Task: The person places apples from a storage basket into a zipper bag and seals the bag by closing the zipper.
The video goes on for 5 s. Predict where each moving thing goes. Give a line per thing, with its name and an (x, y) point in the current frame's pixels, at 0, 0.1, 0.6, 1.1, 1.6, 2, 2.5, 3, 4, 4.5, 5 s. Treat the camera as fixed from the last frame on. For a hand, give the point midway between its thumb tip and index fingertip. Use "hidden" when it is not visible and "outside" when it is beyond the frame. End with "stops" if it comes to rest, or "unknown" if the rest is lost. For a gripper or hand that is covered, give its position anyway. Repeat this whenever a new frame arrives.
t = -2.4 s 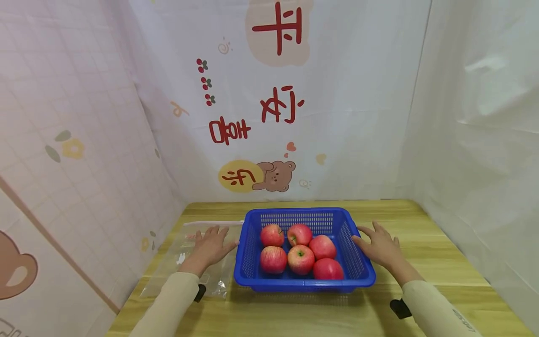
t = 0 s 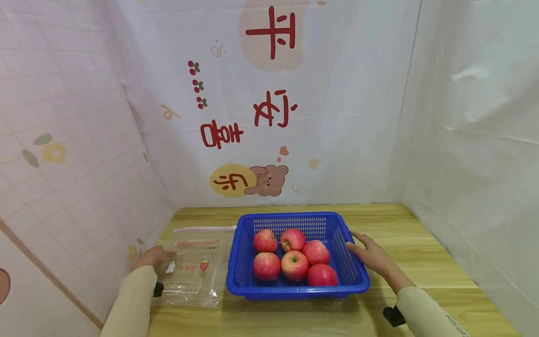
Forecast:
clear plastic zipper bag: (192, 265) (192, 265) (195, 265) (198, 265) (201, 267) (200, 267) (199, 261) (196, 234) (193, 217) (201, 226) (209, 225)
left hand: (167, 254) (167, 255) (166, 258) (168, 260) (172, 255) (177, 254) (176, 243) (173, 219) (174, 218) (192, 236) (198, 233)

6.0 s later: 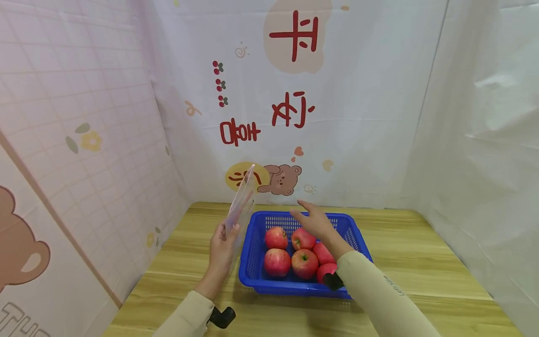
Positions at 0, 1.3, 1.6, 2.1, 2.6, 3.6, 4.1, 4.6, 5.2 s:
clear plastic zipper bag: (241, 213) (252, 211) (252, 217) (244, 231) (246, 232) (249, 225) (241, 228) (239, 229) (237, 233)
left hand: (235, 222) (247, 231) (247, 231) (239, 209) (258, 204) (240, 215) (226, 209) (229, 209) (219, 208)
right hand: (295, 206) (260, 209) (263, 215) (259, 213) (258, 218) (266, 232) (269, 232) (268, 230) (273, 236)

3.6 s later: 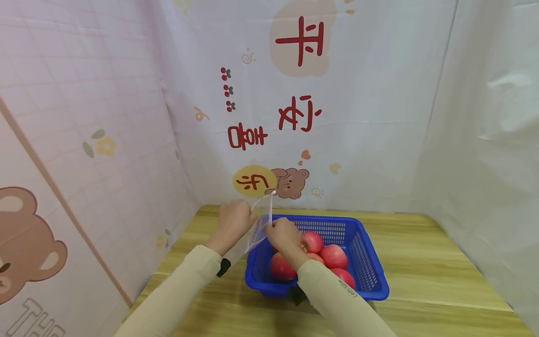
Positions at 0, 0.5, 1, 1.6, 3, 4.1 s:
clear plastic zipper bag: (255, 227) (248, 231) (246, 232) stops
left hand: (246, 218) (233, 211) (236, 212) (227, 210) (227, 230) (227, 221)

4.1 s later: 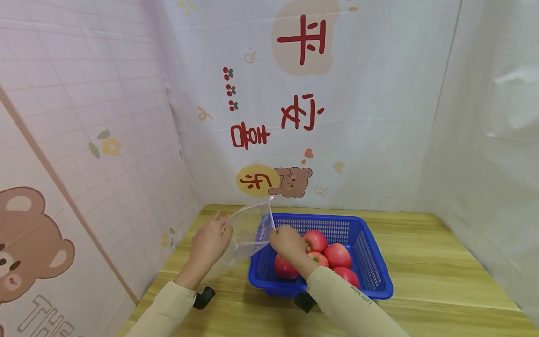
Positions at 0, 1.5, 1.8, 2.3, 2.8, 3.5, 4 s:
right hand: (276, 240) (283, 227) (288, 225) (302, 220) (326, 219) (342, 238) (343, 250)

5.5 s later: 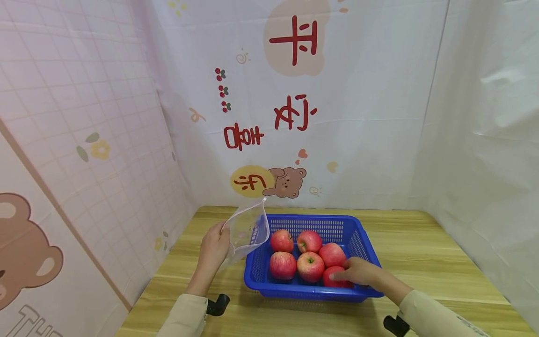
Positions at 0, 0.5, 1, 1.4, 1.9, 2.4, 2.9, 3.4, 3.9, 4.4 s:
clear plastic zipper bag: (245, 233) (245, 233) (245, 234) (247, 235) (247, 234) (247, 237) (245, 240) (242, 242) (240, 242) (237, 243)
red apple: (336, 278) (336, 278) (336, 278) (336, 274) (331, 261) (314, 237) (287, 226) (272, 227) (257, 235) (249, 242)
left hand: (226, 224) (226, 225) (227, 225) (228, 226) (229, 227) (231, 229) (230, 234) stops
right hand: (337, 280) (337, 281) (336, 282) (335, 274) (331, 258) (314, 235) (287, 221) (274, 222) (259, 229) (250, 237)

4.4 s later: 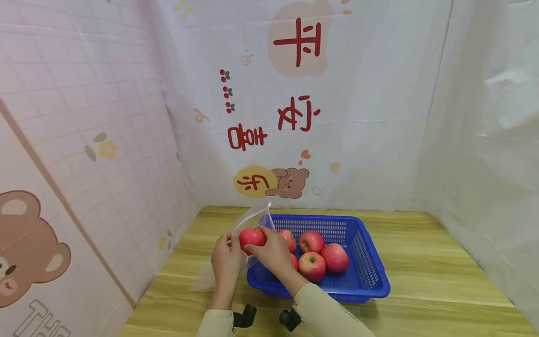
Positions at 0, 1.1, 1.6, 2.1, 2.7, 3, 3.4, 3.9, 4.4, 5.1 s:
red apple: (252, 241) (248, 243) (239, 252) hidden hidden hidden hidden hidden hidden hidden
right hand: (253, 236) (251, 234) (268, 222) (293, 220) (318, 222) (332, 226) (341, 231) (340, 237) (339, 241) (341, 244)

